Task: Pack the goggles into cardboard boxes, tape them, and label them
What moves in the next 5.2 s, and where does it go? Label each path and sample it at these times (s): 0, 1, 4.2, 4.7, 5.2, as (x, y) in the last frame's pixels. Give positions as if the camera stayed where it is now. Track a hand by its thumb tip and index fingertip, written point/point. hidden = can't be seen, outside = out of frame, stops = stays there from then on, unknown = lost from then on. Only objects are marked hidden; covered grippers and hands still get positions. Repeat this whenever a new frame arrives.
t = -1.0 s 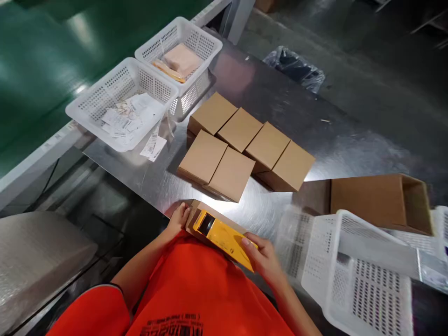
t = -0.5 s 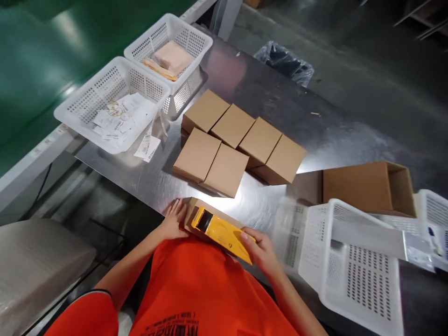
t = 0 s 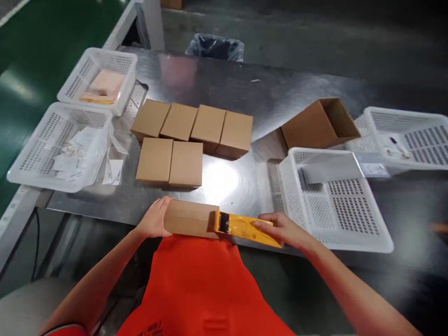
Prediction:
yellow tape dispenser: (246, 229) (325, 221) hidden (346, 265) (346, 265)
closed cardboard box: (190, 220) (255, 238) (224, 163) stops
red and silver goggles package: (341, 169) (341, 169) (242, 203) (209, 204) (212, 209)
left hand: (172, 231)/(174, 199) (244, 259)/(263, 217) (236, 228)/(226, 177) (169, 206)/(164, 166) (193, 219)/(194, 178)
right hand: (249, 221)/(265, 233) (293, 201)/(289, 219) (327, 239)/(335, 205) (263, 230)/(262, 195) (259, 223)/(238, 227)

